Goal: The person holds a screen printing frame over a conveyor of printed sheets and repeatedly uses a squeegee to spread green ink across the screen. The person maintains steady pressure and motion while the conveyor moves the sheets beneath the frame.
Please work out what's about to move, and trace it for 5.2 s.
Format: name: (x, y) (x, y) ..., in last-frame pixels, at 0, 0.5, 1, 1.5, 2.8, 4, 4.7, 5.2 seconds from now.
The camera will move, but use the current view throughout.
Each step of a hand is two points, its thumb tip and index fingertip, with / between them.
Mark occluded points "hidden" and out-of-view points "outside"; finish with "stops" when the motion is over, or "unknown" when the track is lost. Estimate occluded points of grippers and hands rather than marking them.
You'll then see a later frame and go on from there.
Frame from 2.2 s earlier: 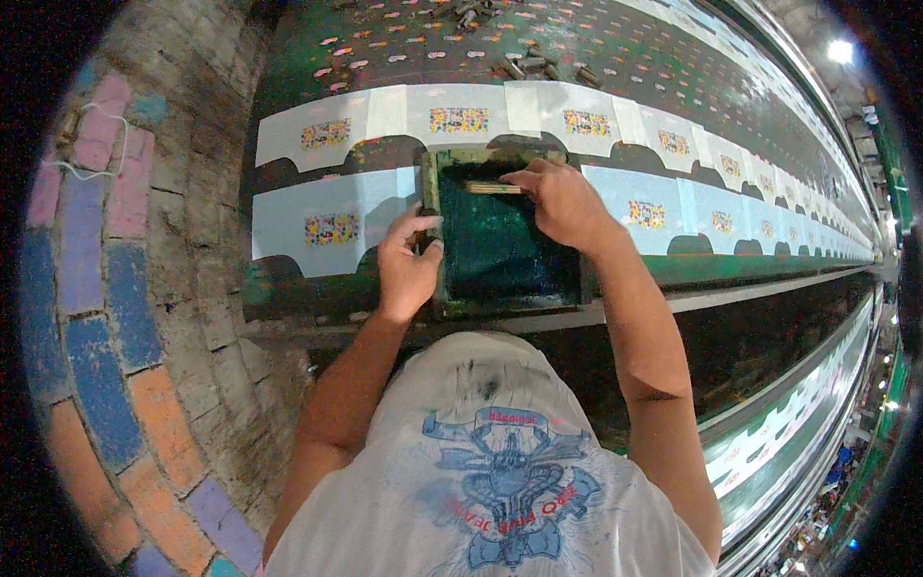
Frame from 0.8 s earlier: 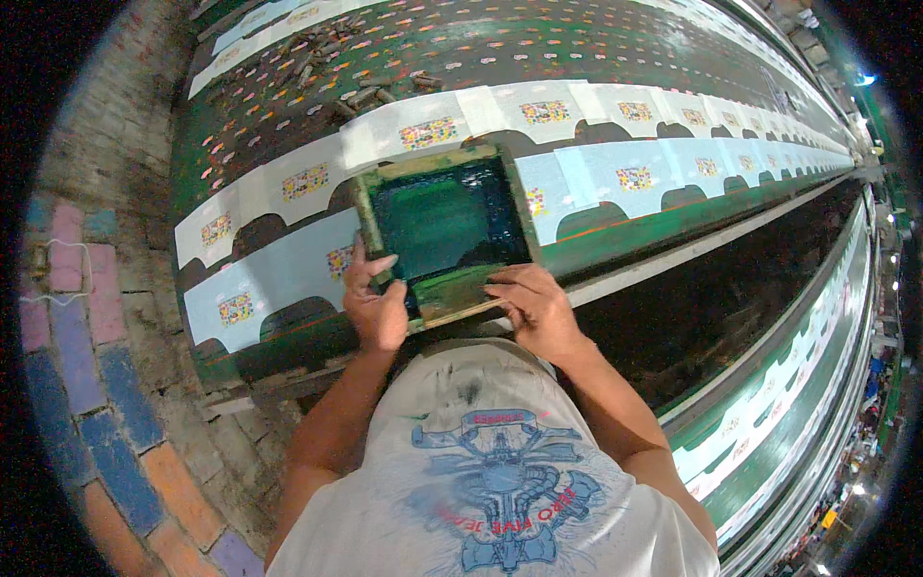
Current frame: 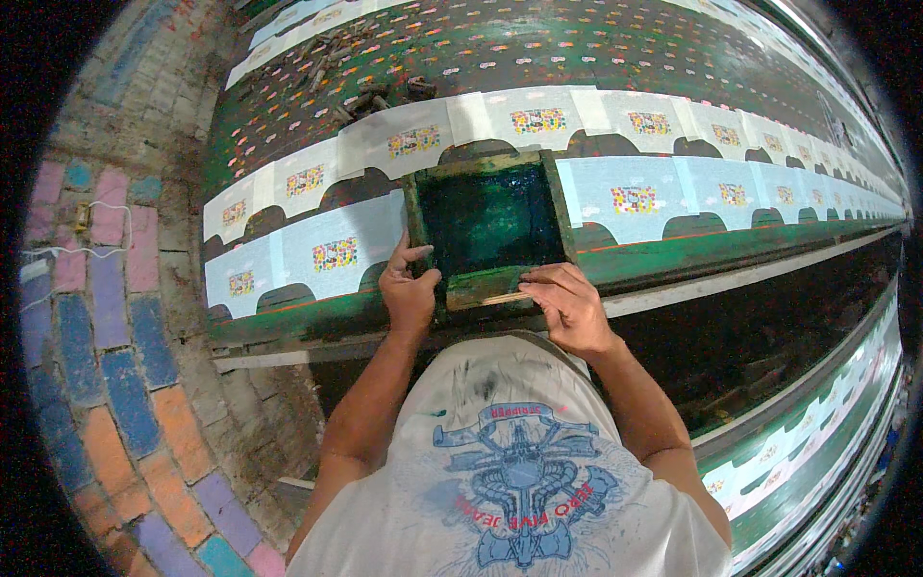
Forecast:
wooden screen printing frame with green ink: (487, 228) (492, 234) (495, 235) (500, 235) (498, 228) (636, 211) stops
wooden squeegee: (487, 288) (492, 292) (489, 290) (484, 208) (496, 288) (645, 262) (642, 217) (632, 197)
left hand: (433, 272)/(428, 249) (434, 275)/(430, 253) (439, 276)/(438, 256) (437, 264)/(437, 243) (440, 273)/(434, 246) (578, 248)/(578, 228) (581, 241)/(583, 222) (579, 241)/(579, 219)
right hand: (543, 300)/(523, 287) (547, 305)/(530, 293) (520, 302)/(501, 284) (526, 202)/(499, 193) (536, 309)/(515, 289) (683, 279)/(669, 260) (672, 219)/(654, 211) (664, 205)/(636, 186)

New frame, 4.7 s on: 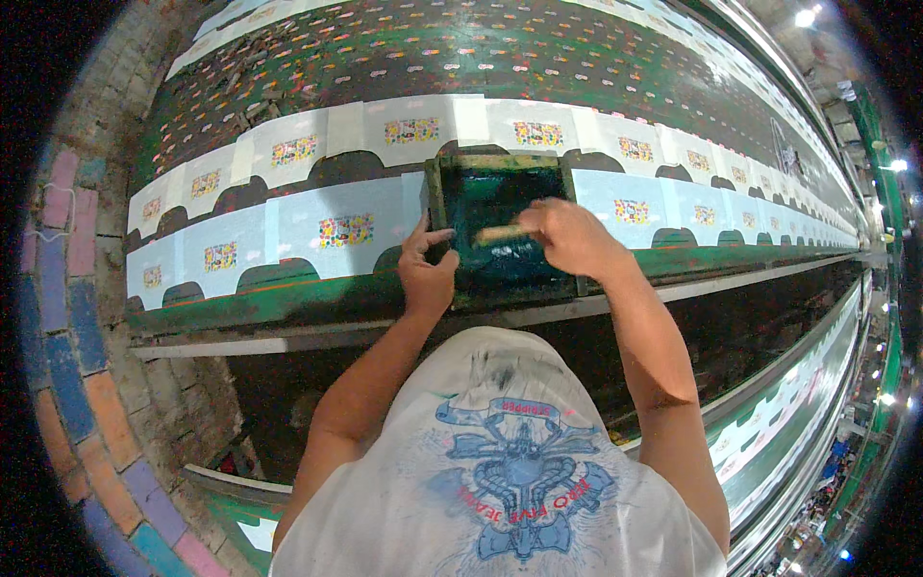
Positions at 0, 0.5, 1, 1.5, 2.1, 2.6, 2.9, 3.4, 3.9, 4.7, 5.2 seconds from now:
wooden screen printing frame with green ink: (505, 228) (505, 230) (505, 228) (504, 228) (616, 220) (626, 225) (629, 223) (606, 217) (620, 216) (631, 214) (632, 229)
wooden squeegee: (508, 232) (500, 211) (504, 281) (514, 288) (621, 270) (624, 268) (624, 265) (630, 269) (632, 247) (636, 245) (637, 271)
left hand: (447, 254)/(449, 235) (444, 254)/(444, 232) (451, 255)/(447, 229) (446, 264)/(449, 236) (562, 244)/(572, 227) (565, 247)/(569, 225) (565, 242)/(570, 222) (563, 245)/(569, 229) (577, 245)/(581, 232) (590, 244)/(591, 225) (584, 248)/(589, 225)
right hand: (543, 235)/(522, 226) (537, 221)/(505, 200) (534, 300)/(510, 271) (569, 282)/(576, 258) (665, 276)/(665, 260) (671, 287)/(671, 268) (672, 278)/(676, 260) (644, 287)/(638, 271) (657, 252)/(640, 241) (660, 258)/(637, 237) (644, 297)/(642, 270)

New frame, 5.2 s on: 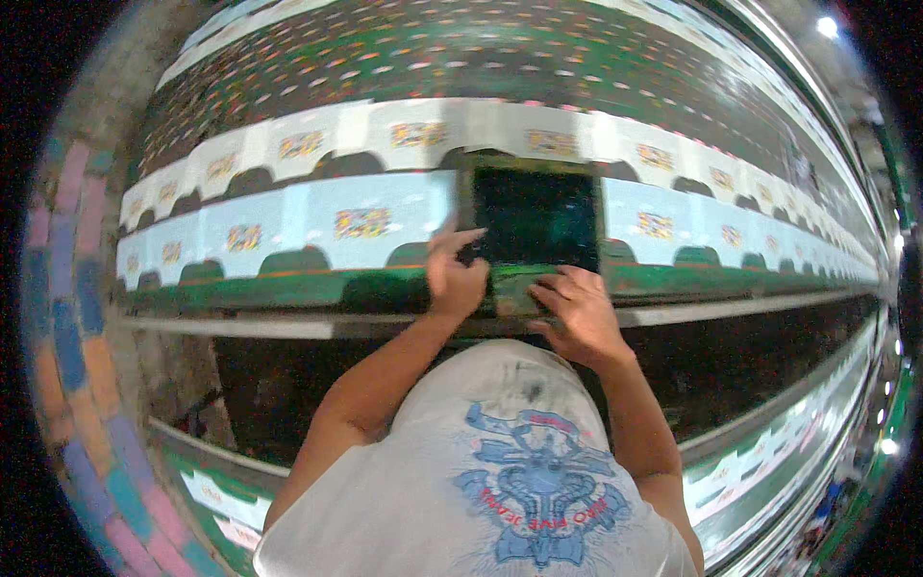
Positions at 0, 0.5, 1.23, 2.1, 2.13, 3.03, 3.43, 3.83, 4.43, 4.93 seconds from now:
wooden screen printing frame with green ink: (532, 238) (586, 225) (649, 236) (643, 240) (644, 238) (647, 240) (659, 234) (715, 240) (725, 244) (714, 243)
wooden squeegee: (529, 290) (588, 287) (648, 285) (653, 233) (652, 222) (650, 289) (662, 291) (716, 286) (725, 286) (732, 285)
left hand: (476, 259)/(481, 232) (526, 253)/(536, 237) (591, 258)/(597, 240) (592, 254)/(597, 230) (592, 252)/(597, 228) (603, 259)/(608, 233) (609, 263)/(619, 242) (676, 258)/(685, 244) (684, 263)/(690, 248) (687, 263)/(692, 251)
right hand: (538, 322)/(536, 289) (643, 288)/(642, 274) (692, 295)/(696, 281) (677, 238)/(662, 228) (676, 229)/(660, 219) (662, 311)/(654, 287) (696, 291)/(704, 272) (741, 289)/(744, 276) (755, 290)/(757, 278) (738, 308)/(739, 291)

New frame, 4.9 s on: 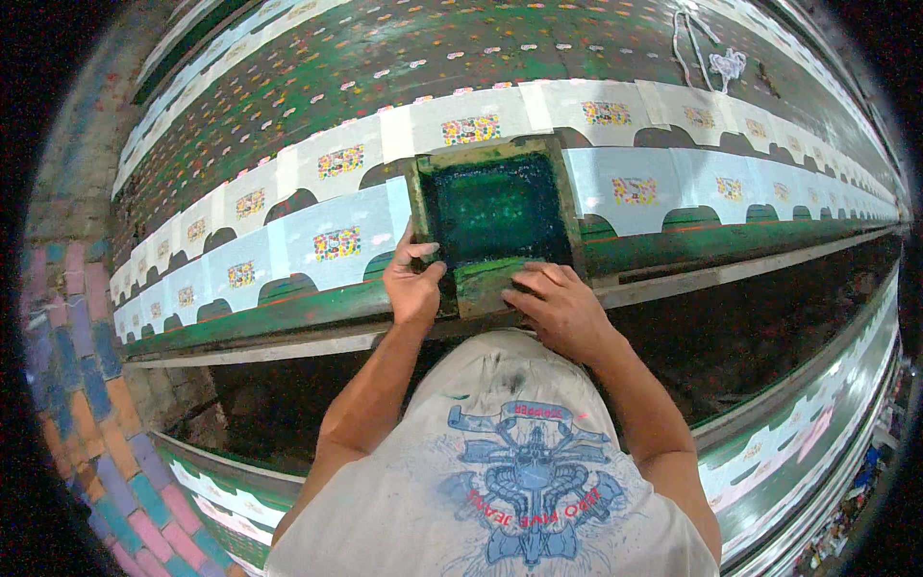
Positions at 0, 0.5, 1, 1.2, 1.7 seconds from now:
wooden squeegee: (496, 287) (496, 257) (488, 209) (494, 257) (500, 288)
left hand: (440, 264)/(435, 248) (442, 257)/(436, 234) (440, 264)/(435, 233) (440, 264)/(436, 232) (428, 258)/(419, 227)
right hand: (525, 319)/(509, 295) (537, 255)/(512, 245) (525, 219)/(493, 202) (533, 269)/(498, 248) (541, 301)/(528, 271)

